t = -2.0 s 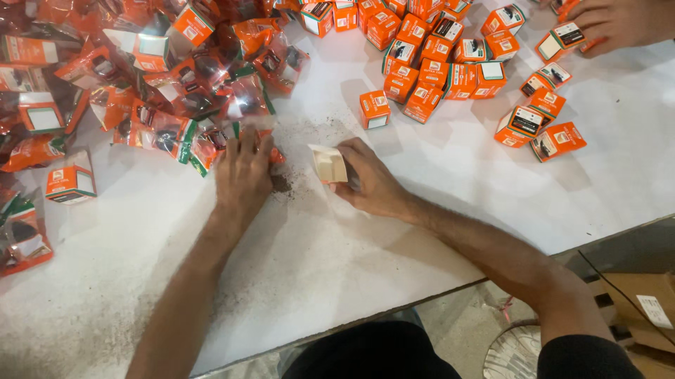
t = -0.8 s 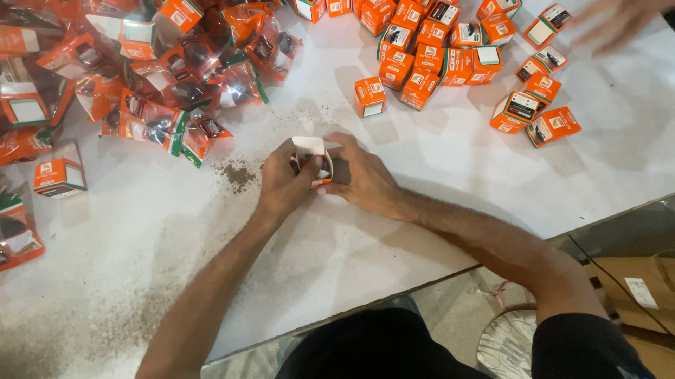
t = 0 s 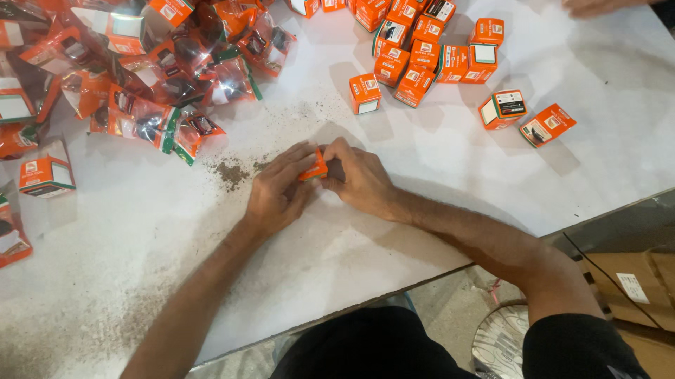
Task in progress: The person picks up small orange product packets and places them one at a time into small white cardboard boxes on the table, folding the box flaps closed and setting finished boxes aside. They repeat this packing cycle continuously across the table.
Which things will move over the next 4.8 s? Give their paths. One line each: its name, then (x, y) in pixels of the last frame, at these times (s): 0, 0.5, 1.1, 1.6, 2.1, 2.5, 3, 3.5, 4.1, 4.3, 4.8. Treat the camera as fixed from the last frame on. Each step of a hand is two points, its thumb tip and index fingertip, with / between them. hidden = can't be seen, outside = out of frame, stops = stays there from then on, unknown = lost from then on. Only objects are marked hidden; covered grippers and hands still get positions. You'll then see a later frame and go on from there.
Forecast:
small orange carton: (314, 166) (317, 166) (365, 88) stops
small orange carton: (123, 33) (123, 33) (123, 33) (230, 107) (306, 160) (309, 165) (319, 165) (312, 160) (304, 163) (306, 164) (310, 165)
orange plastic product packet: (201, 126) (201, 126) (201, 126) (201, 126) (202, 128) (242, 157) (316, 172) (310, 165) (301, 166) (305, 167) hidden
left hand: (317, 182)/(316, 157) (318, 189)/(310, 177) (219, 144)/(197, 120) (113, 30)/(116, 13) (213, 142)/(210, 109) (234, 176)/(244, 152) (313, 185)/(310, 156) (297, 161)/(283, 136) (284, 154)/(299, 159) (307, 155)/(305, 145) (307, 174)/(304, 160)
right hand: (318, 181)/(328, 157) (319, 183)/(325, 151) (358, 102)/(362, 64) (333, 149)/(323, 111) (313, 182)/(308, 141) (314, 189)/(311, 145) (316, 194)/(315, 158) (317, 193)/(316, 154) (319, 187)/(312, 156) (318, 185)/(315, 154) (316, 182)/(325, 147)

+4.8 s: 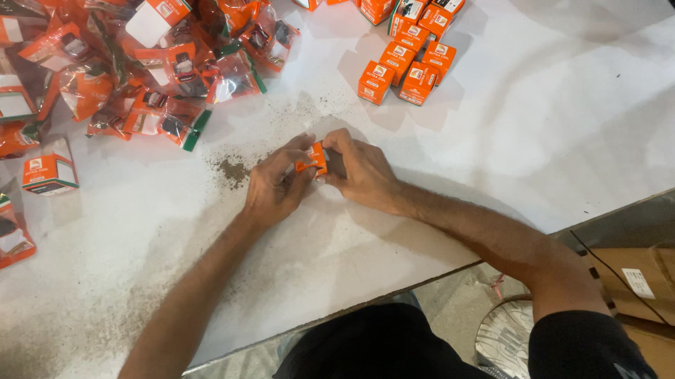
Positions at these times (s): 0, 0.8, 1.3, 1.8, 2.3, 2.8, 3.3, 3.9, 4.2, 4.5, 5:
small orange carton: (376, 82) (390, 73) stops
small orange carton: (314, 161) (356, 87) stops
small orange carton: (160, 17) (161, 11) (322, 140) (319, 146) (312, 149) (311, 146) (310, 151) (303, 148) (305, 153) (314, 157) (311, 154)
orange plastic product packet: (235, 77) (235, 77) (235, 77) (264, 135) (309, 153) (312, 153) (311, 155) (300, 153) (304, 157) hidden hidden
left hand: (311, 171)/(308, 157) (138, 19)/outside (305, 110)/(311, 94) (262, 149)/(254, 128) (313, 173)/(312, 158) (315, 172)/(308, 146) (310, 150)/(304, 139) (282, 156)/(299, 146) (301, 149)/(299, 148) (314, 167)/(315, 141) (308, 168)/(309, 156)
right hand: (320, 178)/(329, 143) (353, 110)/(351, 70) (316, 161)/(319, 117) (321, 175)/(322, 135) (317, 181)/(314, 143) (318, 182)/(319, 143) (322, 179)/(316, 143) (320, 177)/(306, 144) (322, 174)/(311, 145) (320, 170)/(325, 144) (319, 172)/(328, 145)

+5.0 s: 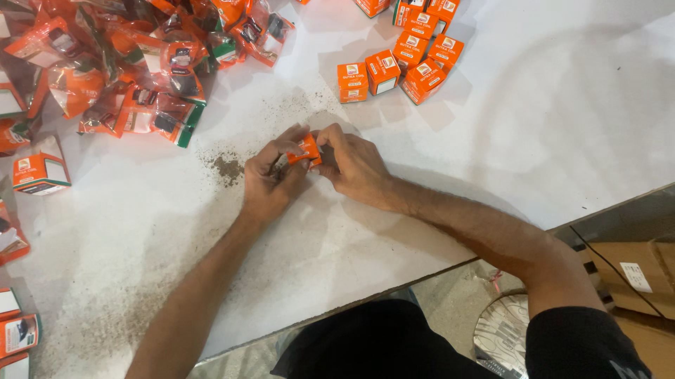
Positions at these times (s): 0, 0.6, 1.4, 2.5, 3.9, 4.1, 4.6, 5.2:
small orange carton: (352, 82) (352, 71) (409, 29) stops
small orange carton: (306, 151) (331, 93) (368, 25) stops
left hand: (304, 164)/(305, 152) (281, 163)/(270, 146) outside outside outside (37, 42)/outside outside (74, 28)/outside
right hand: (315, 168)/(324, 141) (328, 117)/(326, 74) (324, 140)/(308, 105) (355, 171)/(345, 131) (335, 166)/(316, 135) (331, 160)/(314, 129) (323, 156)/(301, 125) (314, 149)/(298, 115)

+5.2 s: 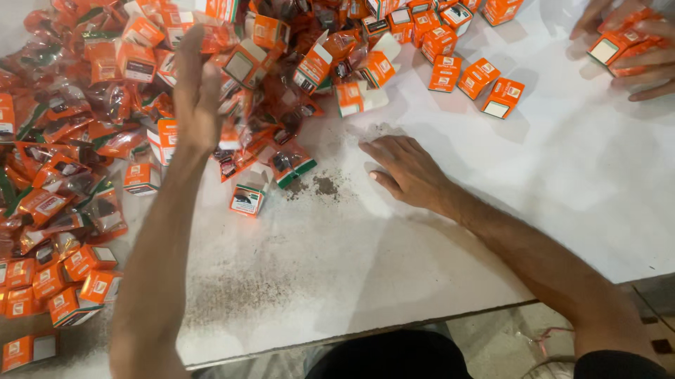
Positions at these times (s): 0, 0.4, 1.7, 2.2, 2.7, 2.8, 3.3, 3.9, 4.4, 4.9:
small orange carton: (356, 98) (352, 104) (384, 193) (372, 192) (363, 190) (363, 191) (366, 194) (373, 201) (446, 126) (446, 126)
small orange carton: (248, 198) (246, 194) (254, 208) (254, 208) (254, 208) (254, 208) (254, 208) (254, 208) (270, 199) (370, 182)
orange plastic product packet: (289, 163) (289, 163) (368, 204) (368, 191) (361, 194) (359, 194) hidden hidden hidden hidden
left hand: (208, 64)/(199, 25) (252, 210)/(236, 171) (361, 222)/(357, 221) (381, 212)/(376, 182) (369, 185)/(370, 178) (366, 189)/(368, 178) (361, 192)/(363, 174) (374, 222)/(368, 208) (253, 220)/(256, 181) (308, 125)/(301, 90)
right hand: (373, 176)/(363, 145) (360, 134)/(345, 95) (377, 219)/(379, 182) (369, 221)/(374, 182) (372, 220)/(379, 172) (374, 217)/(374, 182) (375, 216)/(376, 192) (374, 217)/(373, 194) (367, 220)/(364, 176) (375, 201)/(382, 163)

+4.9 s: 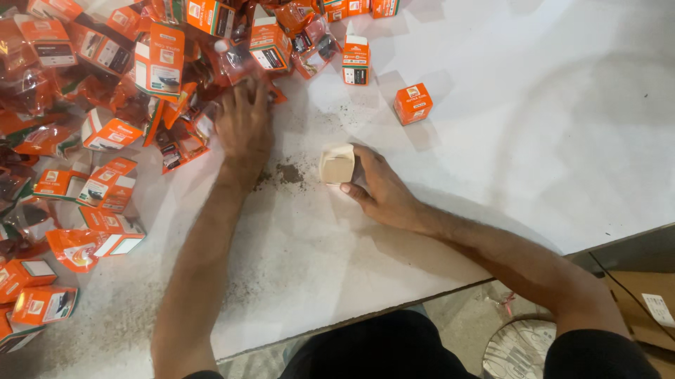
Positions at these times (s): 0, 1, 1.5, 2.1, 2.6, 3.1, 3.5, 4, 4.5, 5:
small orange carton: (412, 104) (412, 104) (412, 104) (412, 104) (412, 104) (427, 85) (500, 34) (500, 34) (500, 34) hidden
small orange carton: (337, 166) (332, 172) (329, 170) (336, 184) (337, 186) (397, 103) (473, 59) stops
small orange carton: (269, 44) (269, 44) (269, 44) (269, 44) (269, 44) (269, 44) (345, 71) (307, 132) (344, 135) (368, 169)
orange plastic product packet: (262, 95) (333, 176) (332, 176) hidden hidden hidden hidden hidden hidden hidden
orange plastic product packet: hidden (265, 164) (265, 164) (265, 164) (265, 164) (265, 164) (265, 164) (270, 147) (289, 170) (323, 187)
left hand: (267, 107)/(255, 69) (330, 178)/(321, 160) (329, 174)/(332, 158) (333, 199)/(336, 174) (339, 210)/(330, 193) (334, 141)/(326, 103) (343, 85)/(340, 67) (281, 152)/(269, 130) (298, 180)/(293, 153) (347, 193)/(346, 183)
right hand: (344, 186)/(349, 145) (341, 196)/(340, 158) (346, 196)/(333, 164) (348, 198)/(351, 168) (341, 205)/(335, 171) (388, 120)/(400, 86) (356, 158)/(383, 96) (338, 183)/(336, 128) (351, 158)/(360, 115) (350, 179)/(363, 152)

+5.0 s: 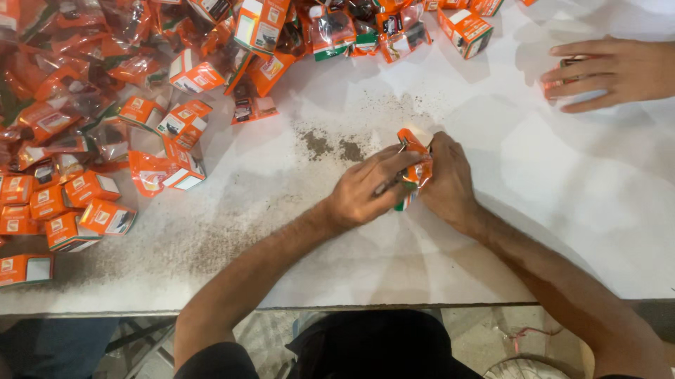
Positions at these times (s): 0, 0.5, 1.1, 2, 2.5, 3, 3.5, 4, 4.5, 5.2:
small orange carton: (424, 168) (404, 152) (392, 155) (399, 163) (405, 148) (530, 66) stops
small orange carton: hidden hidden hidden hidden hidden (407, 131) (387, 169) (385, 170) (379, 166) (376, 166)
orange plastic product packet: (411, 168) (413, 152) (409, 155) hidden hidden hidden hidden hidden hidden hidden
orange plastic product packet: (270, 71) (270, 71) (270, 71) (270, 71) (270, 71) (270, 71) (256, 78) (356, 168) (387, 172) (376, 168)
left hand: (404, 185)/(411, 174) (411, 166)/(407, 157) (388, 150)/(382, 150) (394, 172)/(394, 159) (376, 169)/(379, 141) (386, 145)/(409, 126) (287, 90)/(283, 62) (350, 171)/(350, 170) (386, 186)/(383, 162) (359, 161)/(369, 159)
right hand: (403, 173)/(424, 149) (403, 184)/(410, 147) (397, 182)/(409, 146) (399, 181)/(410, 150) (417, 167)/(414, 149) (402, 163)/(405, 148) (390, 192)/(392, 153) (392, 194)/(391, 158) (387, 196)/(389, 156) (387, 190)/(384, 169)

